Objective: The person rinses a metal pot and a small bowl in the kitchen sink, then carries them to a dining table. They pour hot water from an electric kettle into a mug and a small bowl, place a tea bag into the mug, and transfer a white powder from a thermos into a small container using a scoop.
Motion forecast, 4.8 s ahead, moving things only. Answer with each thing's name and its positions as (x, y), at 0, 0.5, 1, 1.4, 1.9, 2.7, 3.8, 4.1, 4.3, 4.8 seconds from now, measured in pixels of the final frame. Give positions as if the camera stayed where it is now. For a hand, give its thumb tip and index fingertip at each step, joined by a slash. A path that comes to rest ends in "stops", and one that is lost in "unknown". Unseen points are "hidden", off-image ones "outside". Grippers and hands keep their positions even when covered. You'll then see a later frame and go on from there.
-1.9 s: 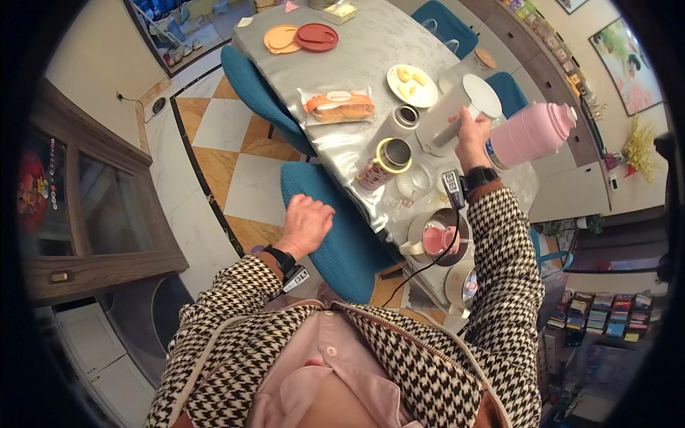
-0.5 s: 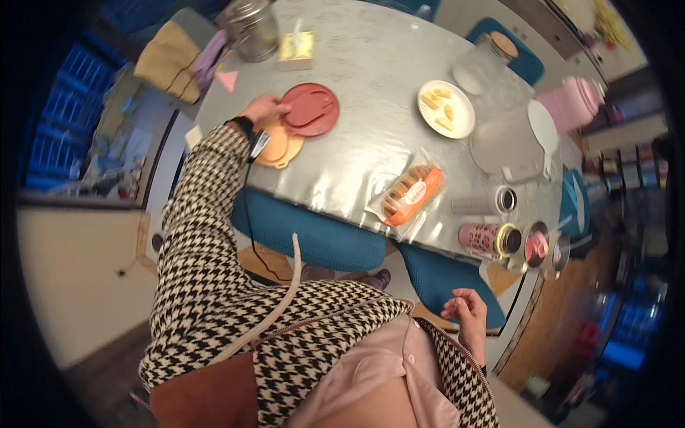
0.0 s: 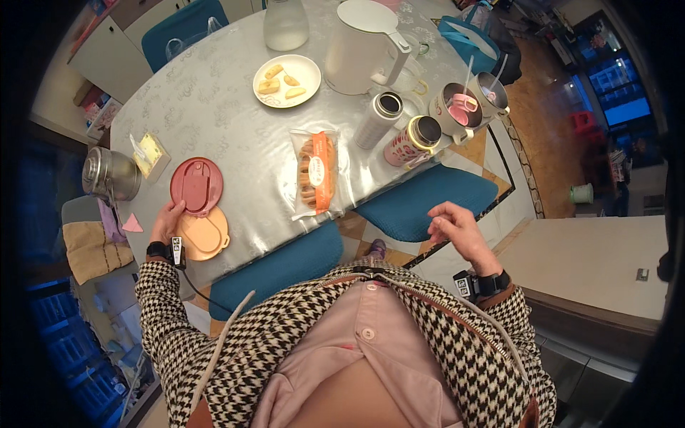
red round lid with white flap: (197, 185) (196, 189) (197, 196) (203, 186) (450, 177) (460, 167) (380, 202) (344, 177) (352, 150) (360, 136)
orange round lid: (202, 232) (212, 223) (215, 235) (233, 240) (435, 240) (453, 212) (394, 241) (370, 211) (375, 191) (374, 208)
pink patterned thermos bottle with yellow collar: (412, 141) (412, 140) (423, 138) (465, 145) (529, 154) (539, 147) (537, 127) (543, 129) stops
left hand: (184, 199)/(187, 196) (186, 211)/(188, 202) (187, 223)/(186, 208) (197, 228)/(190, 207) (454, 230)/(438, 204) (457, 190)/(451, 182) (380, 231)/(374, 224) (356, 206)/(344, 202) (364, 173)/(351, 174) (372, 207)/(358, 204)
right hand: (435, 218)/(430, 217) (408, 159)/(434, 133) (423, 144)/(440, 132) (474, 154)/(485, 140) (554, 170)/(557, 154) (555, 158)/(560, 143) (554, 131)/(553, 121) (560, 134)/(559, 123) stops

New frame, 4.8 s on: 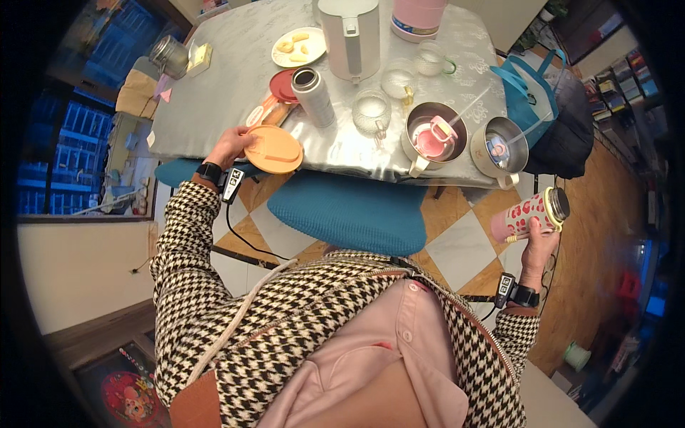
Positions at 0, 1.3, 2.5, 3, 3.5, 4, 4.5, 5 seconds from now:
red round lid with white flap: (285, 86) (298, 67) (465, 125) (520, 147) (524, 150) (522, 149) (528, 154) (531, 147)
orange round lid: (273, 149) (309, 141) stops
pink patterned thermos bottle with yellow collar: (530, 215) (542, 204) (568, 178) (564, 165) (560, 163) (561, 164) (570, 168) (576, 172)
left hand: (255, 137)/(257, 134) (275, 72)/(273, 78) (410, 116)/(406, 114) (500, 145)/(496, 147) (506, 148)/(503, 149) (507, 146)/(503, 147) (507, 150)/(506, 153) (509, 144)/(508, 145)
right hand: (532, 217)/(541, 208) (535, 205)/(552, 200) (564, 184)/(572, 163) (566, 184)/(570, 158) (565, 181)/(566, 150) (564, 182)/(567, 152) (569, 185)/(575, 162) (574, 190)/(581, 166)

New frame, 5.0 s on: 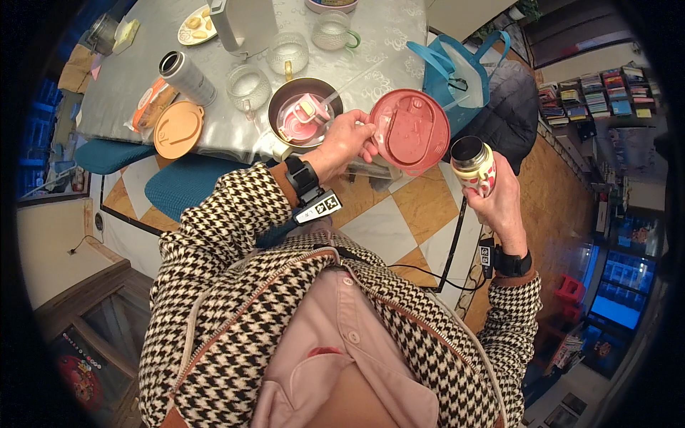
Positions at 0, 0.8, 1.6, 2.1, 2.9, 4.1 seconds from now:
red round lid with white flap: (409, 131) (393, 124) (406, 139) (406, 112) (427, 118) (411, 131)
pink patterned thermos bottle with yellow collar: (474, 167) (468, 166) (442, 144) (465, 154) (475, 180) (450, 196)
left hand: (374, 126)/(375, 127) (366, 109)/(362, 115) (389, 128)/(384, 131) (385, 110)/(379, 106) (390, 131)/(393, 121) (382, 106)/(374, 96)
right hand: (468, 189)/(482, 158) (464, 188)/(478, 156) (447, 168)/(457, 134) (460, 177)/(475, 145) (464, 195)/(480, 158) (460, 212)/(445, 165)

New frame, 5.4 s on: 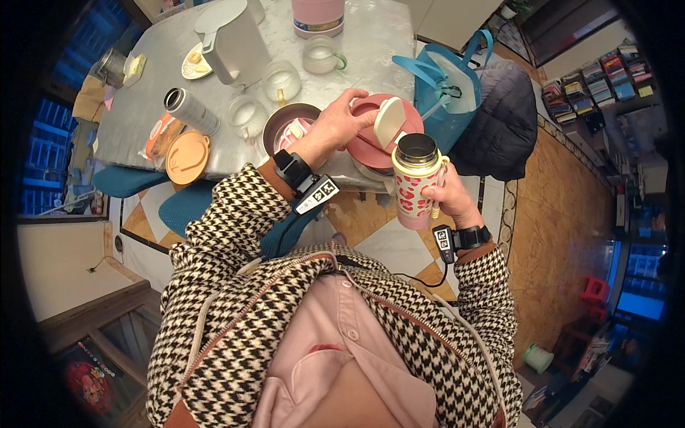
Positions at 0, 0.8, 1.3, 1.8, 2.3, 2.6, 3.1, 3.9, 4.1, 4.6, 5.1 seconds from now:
red round lid with white flap: (382, 131) (383, 136) (362, 124) (380, 144) (386, 147) (386, 154) (353, 135) (367, 128) (374, 127) (386, 124) (416, 119)
pink patterned thermos bottle with yellow collar: (416, 182) (432, 189) (443, 200) (438, 172) (426, 161) (426, 170) (432, 172) (445, 185) (448, 188) (453, 189) (456, 191)
left hand: (379, 112)/(367, 96) (355, 107)/(354, 110) (337, 108)/(335, 110) (362, 143)/(358, 143) (369, 150)/(366, 149) (368, 157)/(365, 156) (339, 131)/(335, 132) (371, 107)/(363, 114) (381, 106)/(372, 112) (392, 121)/(381, 115) (401, 145)/(399, 127)
right hand: (424, 189)/(409, 157) (444, 198)/(425, 161) (442, 210)/(438, 170) (430, 190)/(442, 161) (429, 182)/(443, 158) (426, 192)/(442, 167) (424, 181)/(435, 156) (438, 188)/(447, 165) (444, 190)/(451, 168) (447, 189)/(453, 168) (450, 189)/(456, 172)

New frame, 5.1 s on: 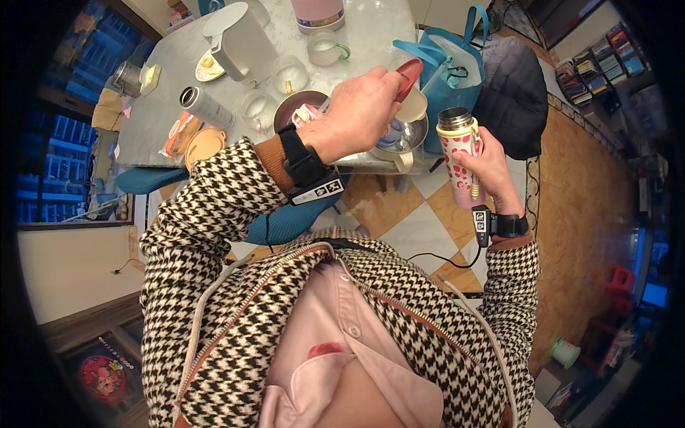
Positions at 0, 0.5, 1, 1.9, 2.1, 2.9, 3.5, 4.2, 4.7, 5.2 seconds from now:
red round lid with white flap: (405, 81) (400, 96) (407, 98) (399, 95) (332, 88) (186, 143) (157, 175) (177, 170) (116, 139) (139, 139)
pink patterned thermos bottle with yellow collar: (461, 156) (458, 163) (455, 167) (460, 156) (425, 149) (262, 201) (223, 187) (223, 179) (229, 172) (244, 182)
left hand: (394, 107)/(390, 91) (379, 137)/(395, 121) (388, 147)/(402, 133) (387, 118)/(382, 106) (311, 107)/(309, 105) (160, 153)/(169, 148) (137, 182)/(142, 176) (159, 173)/(162, 176) (115, 149)/(113, 148) (142, 148)/(142, 142)
right hand: (454, 153)/(460, 138) (451, 162)/(456, 144) (449, 166)/(453, 147) (461, 171)/(452, 121) (424, 175)/(423, 117) (245, 220)/(284, 160) (204, 194)/(238, 145) (203, 187)/(241, 139) (210, 180)/(250, 136) (225, 190)/(269, 148)

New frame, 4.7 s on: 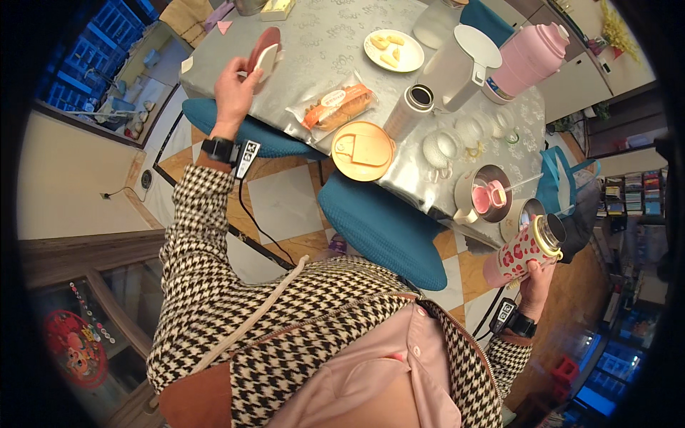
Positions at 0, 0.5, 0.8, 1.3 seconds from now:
red round lid with white flap: (263, 58) (272, 74) (281, 76) (281, 76)
pink patterned thermos bottle with yellow collar: (523, 250) (523, 260) (528, 248) (526, 227)
left hand: (261, 71)/(255, 68) (276, 90)/(278, 82) (314, 128)/(311, 119) (337, 147)/(333, 129)
right hand: (532, 261)/(540, 228) (531, 270)/(541, 241) (532, 257)/(540, 235) (525, 233)/(537, 218)

